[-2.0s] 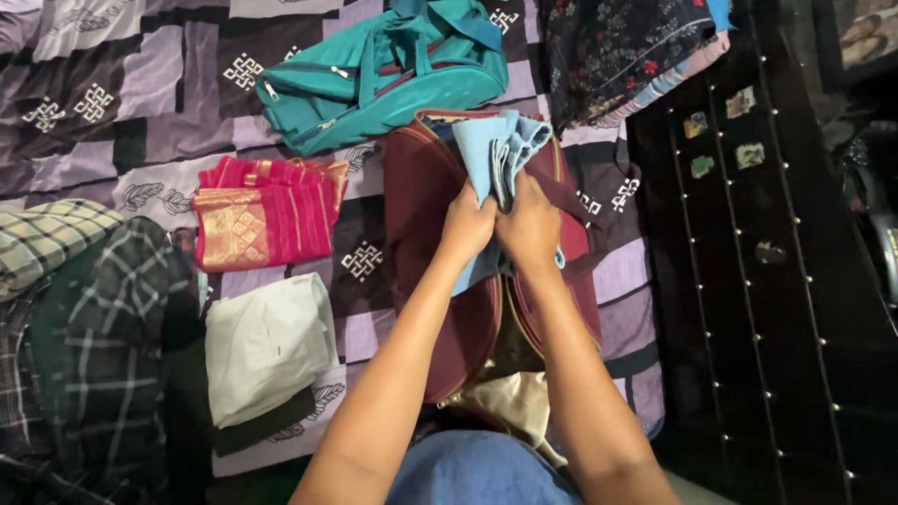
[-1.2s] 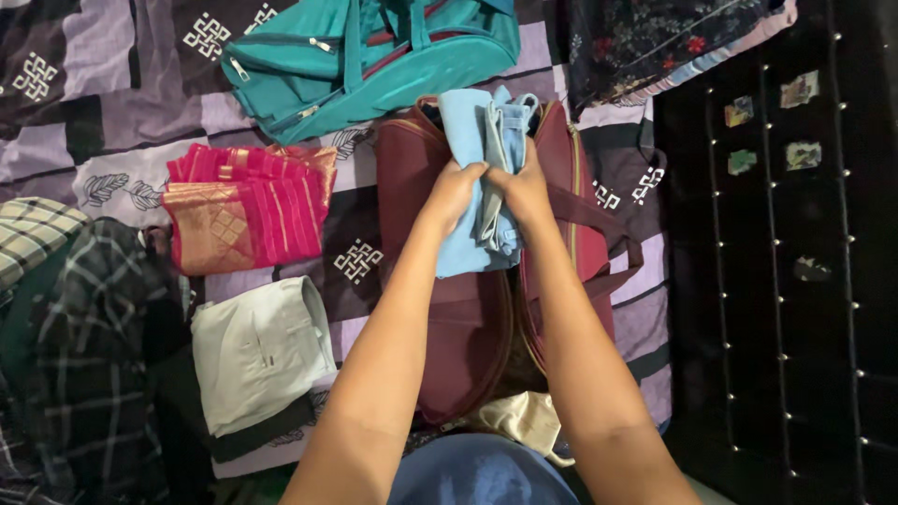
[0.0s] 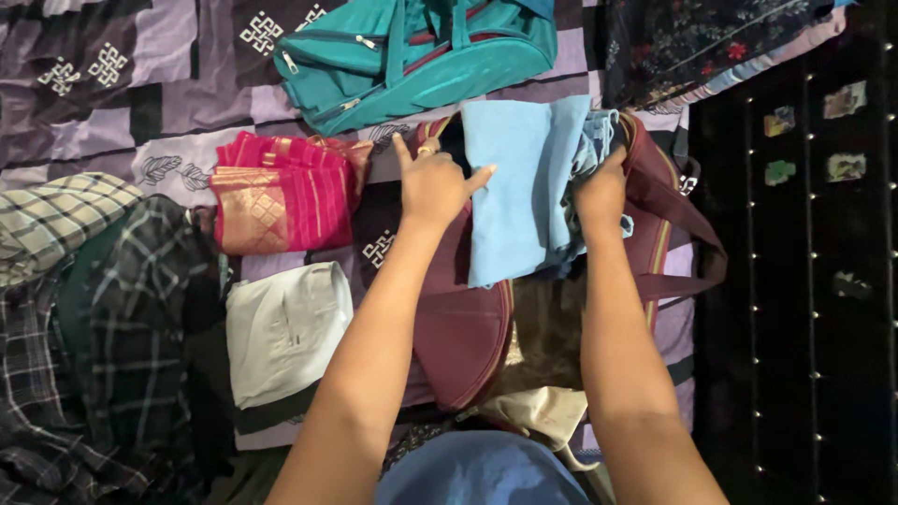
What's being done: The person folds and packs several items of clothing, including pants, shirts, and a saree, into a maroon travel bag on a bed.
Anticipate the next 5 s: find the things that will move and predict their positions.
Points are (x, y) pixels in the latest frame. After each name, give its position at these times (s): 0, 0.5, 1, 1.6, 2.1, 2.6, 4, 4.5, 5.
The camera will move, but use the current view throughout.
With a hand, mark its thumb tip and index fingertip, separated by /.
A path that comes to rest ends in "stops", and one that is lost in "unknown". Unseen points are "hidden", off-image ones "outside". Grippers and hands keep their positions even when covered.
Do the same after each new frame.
folded light blue jeans: (530, 185) (510, 186) (509, 184) (514, 171) (519, 175) (515, 172) (502, 165) stops
maroon travel bag: (526, 267) (519, 269) (516, 263) (511, 268) (514, 270) (514, 265) (511, 250) (507, 260) (507, 244)
left hand: (491, 175)/(448, 179) (438, 207)/(421, 174) (443, 203)/(433, 180) (526, 209)/(507, 173) (546, 200)/(528, 181) (536, 202)/(522, 169) (564, 188)/(570, 151) (546, 220)/(555, 178) (495, 235)/(484, 223)
right hand: (583, 173)/(617, 145) (529, 197)/(541, 155) (434, 222)/(431, 196) (561, 227)/(574, 197) (556, 244)/(552, 215) (549, 228)/(547, 202) (573, 229)/(588, 167) (558, 234)/(566, 179) (539, 254)/(549, 211)

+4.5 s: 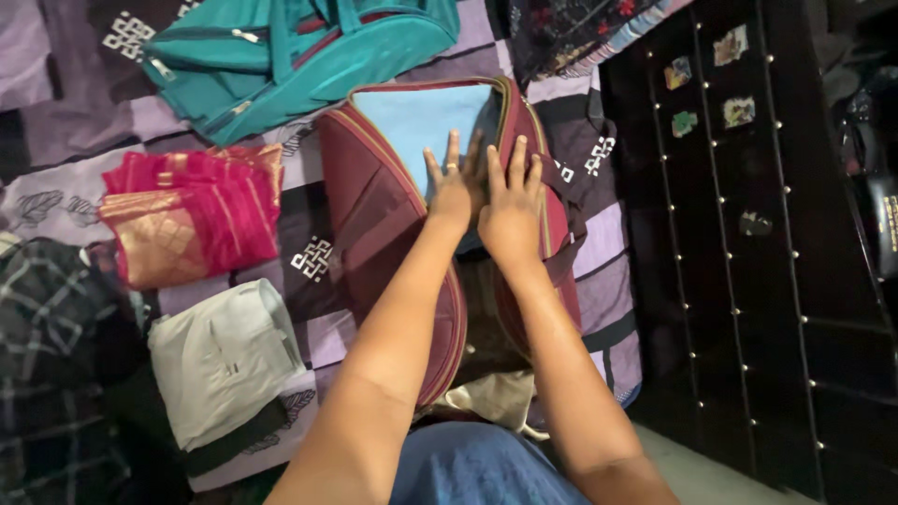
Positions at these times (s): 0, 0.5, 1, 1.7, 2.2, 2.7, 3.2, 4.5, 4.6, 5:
folded off-white pants: (224, 361) (224, 361) (224, 361) (224, 361) (224, 361) (224, 361) (245, 349) (285, 356) (297, 356) (304, 352)
left hand: (487, 192)/(491, 147) (437, 215)/(425, 203) (447, 260)/(432, 221) (305, 355)/(266, 331) (230, 372)/(189, 356) (246, 372)/(225, 361) (250, 357)/(249, 348) (262, 405)/(269, 340) (269, 394)/(273, 333) (234, 373)/(228, 318)
right hand: (496, 207)/(494, 148) (480, 229)/(483, 183) (457, 253)/(457, 217) (295, 377)/(270, 349) (242, 369)/(224, 338) (264, 349)/(260, 317) (271, 349)/(266, 316) (348, 323)/(320, 307) (356, 320)/(329, 305) (385, 297)/(385, 257)

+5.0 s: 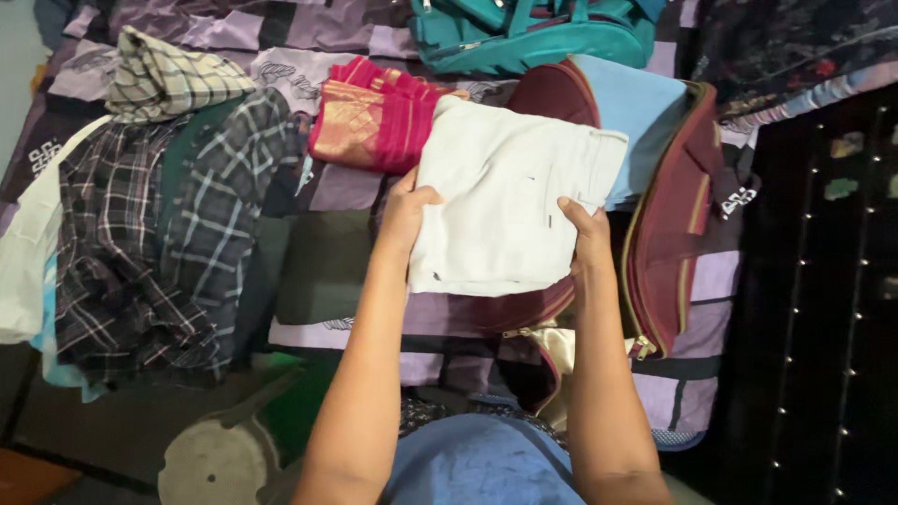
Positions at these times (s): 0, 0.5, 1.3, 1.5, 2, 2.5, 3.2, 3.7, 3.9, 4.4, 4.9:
folded off-white pants: (508, 199) (594, 164) (674, 130) (660, 131) (647, 131) (652, 146) (649, 147) (625, 163) (623, 157) (600, 149) (624, 138)
maroon travel bag: (610, 217) (610, 217) (610, 217) (610, 217) (610, 217) (607, 216) (615, 217) (598, 232) (604, 227) (583, 219) (603, 213)
left hand: (437, 200)/(446, 165) (533, 180)/(537, 139) (620, 150)/(623, 116) (627, 148)/(629, 115) (631, 141)/(623, 131) (617, 155)/(593, 142) (579, 150)/(580, 131) (561, 188)/(557, 172) (562, 179)/(557, 159) (547, 157)/(533, 140) (583, 149)/(607, 112)
right hand: (564, 204)/(564, 184) (613, 184)/(651, 165) (676, 157)/(719, 135) (657, 156)/(696, 137) (639, 163)/(698, 145) (674, 181)/(696, 180) (695, 185)/(718, 171) (658, 190)/(674, 192) (644, 169)/(676, 176) (603, 169)/(652, 178) (624, 159)/(678, 145)

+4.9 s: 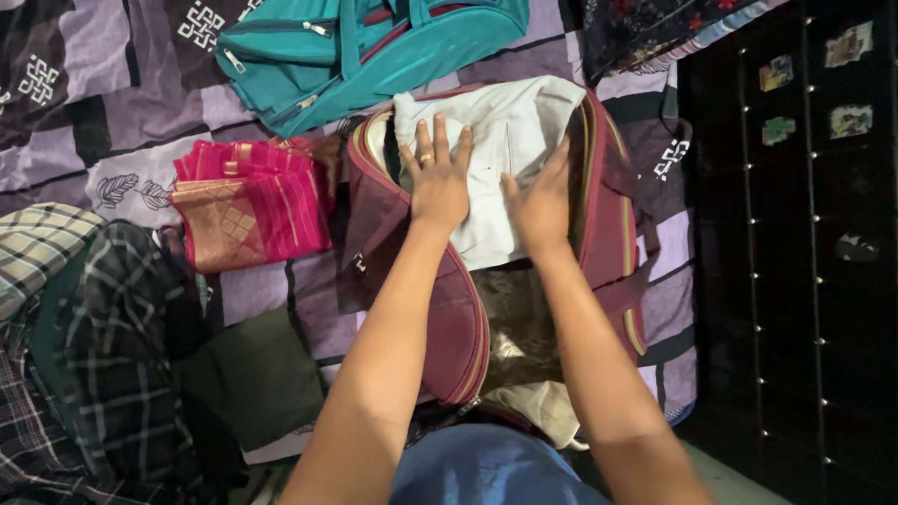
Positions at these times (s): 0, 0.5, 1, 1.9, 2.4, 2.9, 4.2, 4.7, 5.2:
folded off-white pants: (491, 166) (492, 165) (486, 168) (495, 164) (485, 179) (501, 189) stops
left hand: (457, 176)/(466, 125) (481, 157)/(448, 112) (494, 159)/(441, 116) (467, 203)/(458, 188) (460, 262)/(453, 253) (454, 318)/(426, 262) (296, 417)/(249, 400) (226, 437)/(183, 419) (218, 414)/(183, 399)
right hand: (503, 181)/(559, 144) (497, 152)/(536, 104) (488, 147)/(538, 99) (513, 184)/(570, 142) (505, 243)/(551, 203) (503, 301)/(514, 271) (318, 433)/(305, 407) (247, 456)/(232, 431) (252, 411)/(246, 379)

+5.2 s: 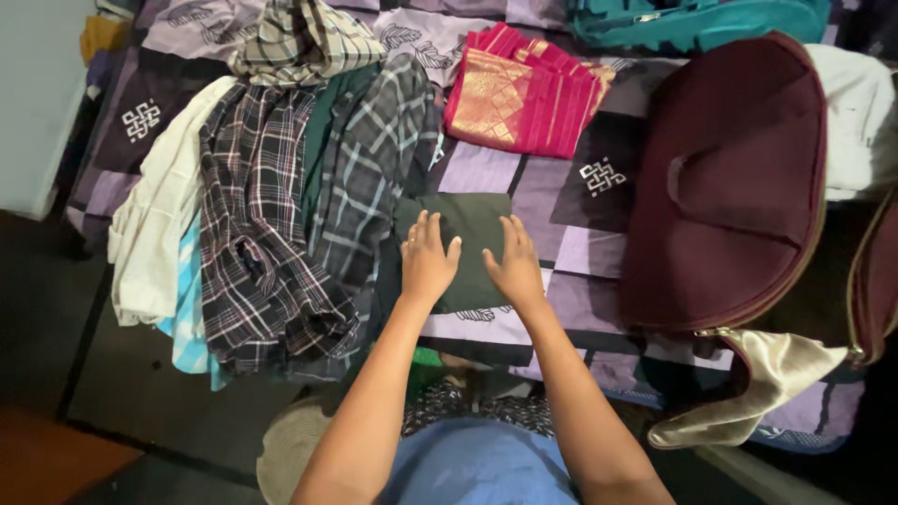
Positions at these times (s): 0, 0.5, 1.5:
left hand: (458, 241)/(435, 214) (459, 251)/(441, 230) (470, 273)/(454, 256)
right hand: (486, 252)/(507, 217) (489, 259)/(509, 227) (485, 257)/(487, 261)

